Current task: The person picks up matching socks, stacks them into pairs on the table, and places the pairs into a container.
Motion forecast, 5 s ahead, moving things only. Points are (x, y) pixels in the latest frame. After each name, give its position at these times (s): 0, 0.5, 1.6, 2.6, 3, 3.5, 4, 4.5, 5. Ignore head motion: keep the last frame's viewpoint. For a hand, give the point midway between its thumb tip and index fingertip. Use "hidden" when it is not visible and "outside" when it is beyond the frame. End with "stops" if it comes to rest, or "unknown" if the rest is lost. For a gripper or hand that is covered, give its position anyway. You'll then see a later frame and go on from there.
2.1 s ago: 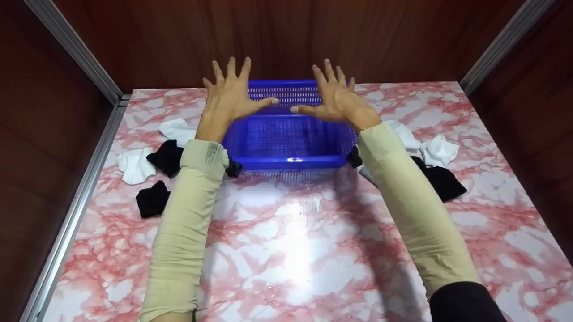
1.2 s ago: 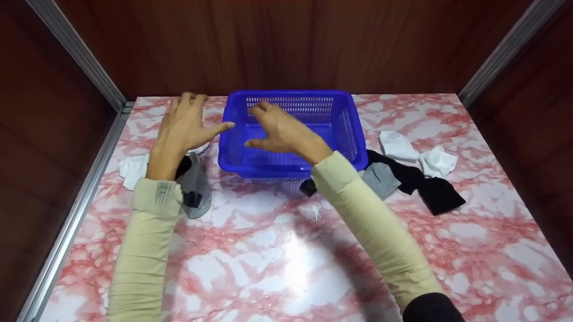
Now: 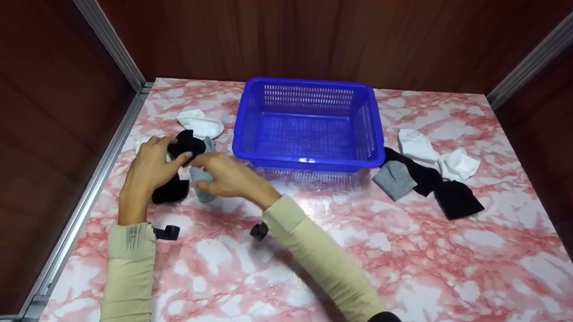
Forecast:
black ankle sock: (172, 190) (170, 186) (177, 188) (214, 178) (247, 178) (277, 188) (300, 206) (306, 206) (309, 207)
left hand: (188, 144) (167, 167) (181, 181) (216, 168) (245, 171) (273, 182) (294, 195) (303, 198) (312, 203)
right hand: (196, 173) (183, 185) (190, 181) (231, 175) (259, 179) (291, 190) (316, 208) (320, 211) (312, 206)

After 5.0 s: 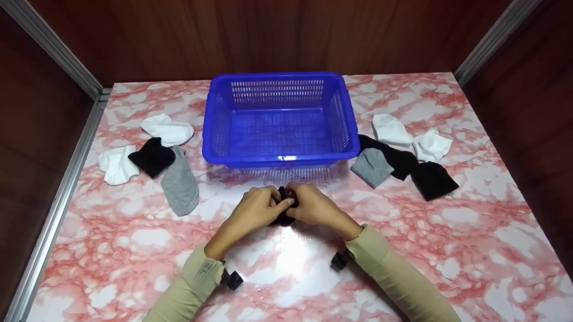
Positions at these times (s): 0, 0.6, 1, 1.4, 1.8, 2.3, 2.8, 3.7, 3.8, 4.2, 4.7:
black ankle sock: (285, 209) (287, 207) (288, 205) (290, 210) (290, 209) (290, 200) stops
black ankle sock: (434, 180) (434, 180) (434, 180) (434, 180) (434, 180) (434, 180) (434, 180) (434, 180) (434, 180) (434, 180) (422, 172)
left hand: (291, 200) (284, 192) (266, 193) (264, 204) (276, 206) (274, 196) (274, 196) (282, 188) (284, 185) (282, 152) (251, 118)
right hand: (292, 203) (295, 198) (312, 196) (320, 199) (311, 202) (309, 198) (310, 198) (311, 193) (313, 192) (356, 173) (415, 161)

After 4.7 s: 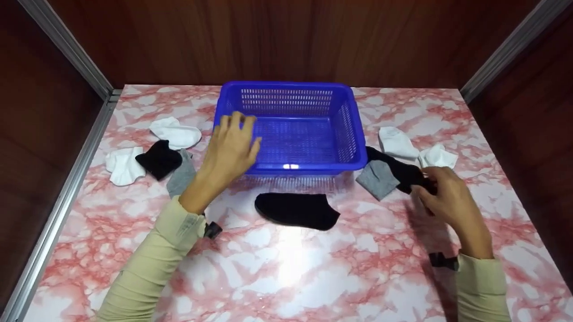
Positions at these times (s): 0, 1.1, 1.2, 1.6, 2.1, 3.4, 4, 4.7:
black ankle sock: (429, 186) (433, 190) (433, 190) (437, 192) (437, 189) (384, 187) (339, 210) (317, 216)
left hand: (261, 125) (230, 110) (228, 110) (228, 112) (228, 112) (231, 109) (308, 186) (297, 203)
right hand: (421, 175) (431, 187) (431, 186) (437, 186) (441, 183) (386, 179) (338, 201) (340, 202)

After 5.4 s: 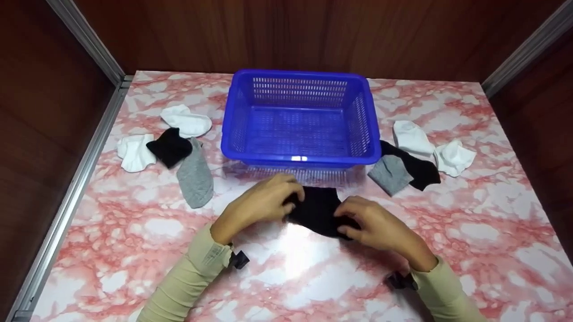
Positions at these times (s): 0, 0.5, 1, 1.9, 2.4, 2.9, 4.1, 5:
black ankle sock: (321, 215) (319, 213) (318, 212) (315, 203) (304, 197) (300, 199) (317, 200) (319, 194)
left hand: (300, 199) (297, 209) (300, 203) (297, 187) (282, 181) (287, 189) (326, 187) (299, 186)
right hand: (343, 218) (345, 221) (337, 219) (351, 206) (342, 198) (322, 203) (326, 192) (347, 184)

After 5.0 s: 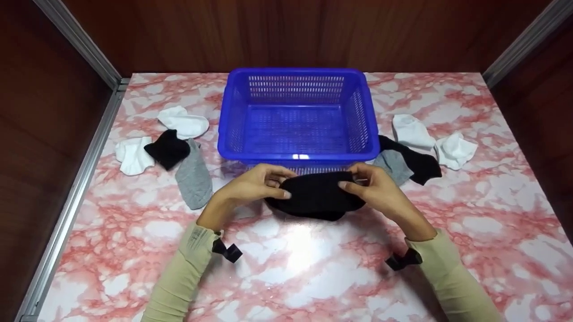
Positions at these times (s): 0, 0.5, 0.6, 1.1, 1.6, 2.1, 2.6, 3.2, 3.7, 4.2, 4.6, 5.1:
black ankle sock: (305, 211) (305, 211) (305, 211) (305, 204) (306, 203) (304, 201) (306, 198) (314, 169) (306, 129) (301, 111) (297, 111) (296, 114)
black ankle sock: (318, 192) (305, 195) (304, 197) (304, 201) (306, 199) (304, 198) (307, 194) (313, 165) (305, 127) (301, 110) (296, 109) (296, 111)
left hand: (298, 184) (280, 183) (278, 186) (280, 194) (282, 191) (280, 186) (280, 183) (282, 155) (281, 116) (277, 102) stops
right hand: (345, 181) (338, 192) (337, 192) (339, 194) (340, 190) (338, 192) (344, 187) (347, 159) (337, 121) (328, 101) (326, 101) (322, 106)

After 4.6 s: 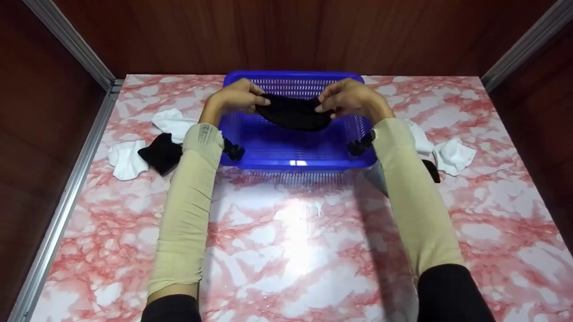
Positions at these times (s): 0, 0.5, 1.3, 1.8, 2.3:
black ankle sock: (294, 114) (293, 116) (294, 132) stops
black ankle sock: (294, 112) (293, 114) (294, 130) stops
left hand: (274, 102) (273, 103) (269, 121) stops
right hand: (324, 104) (319, 109) (326, 123) stops

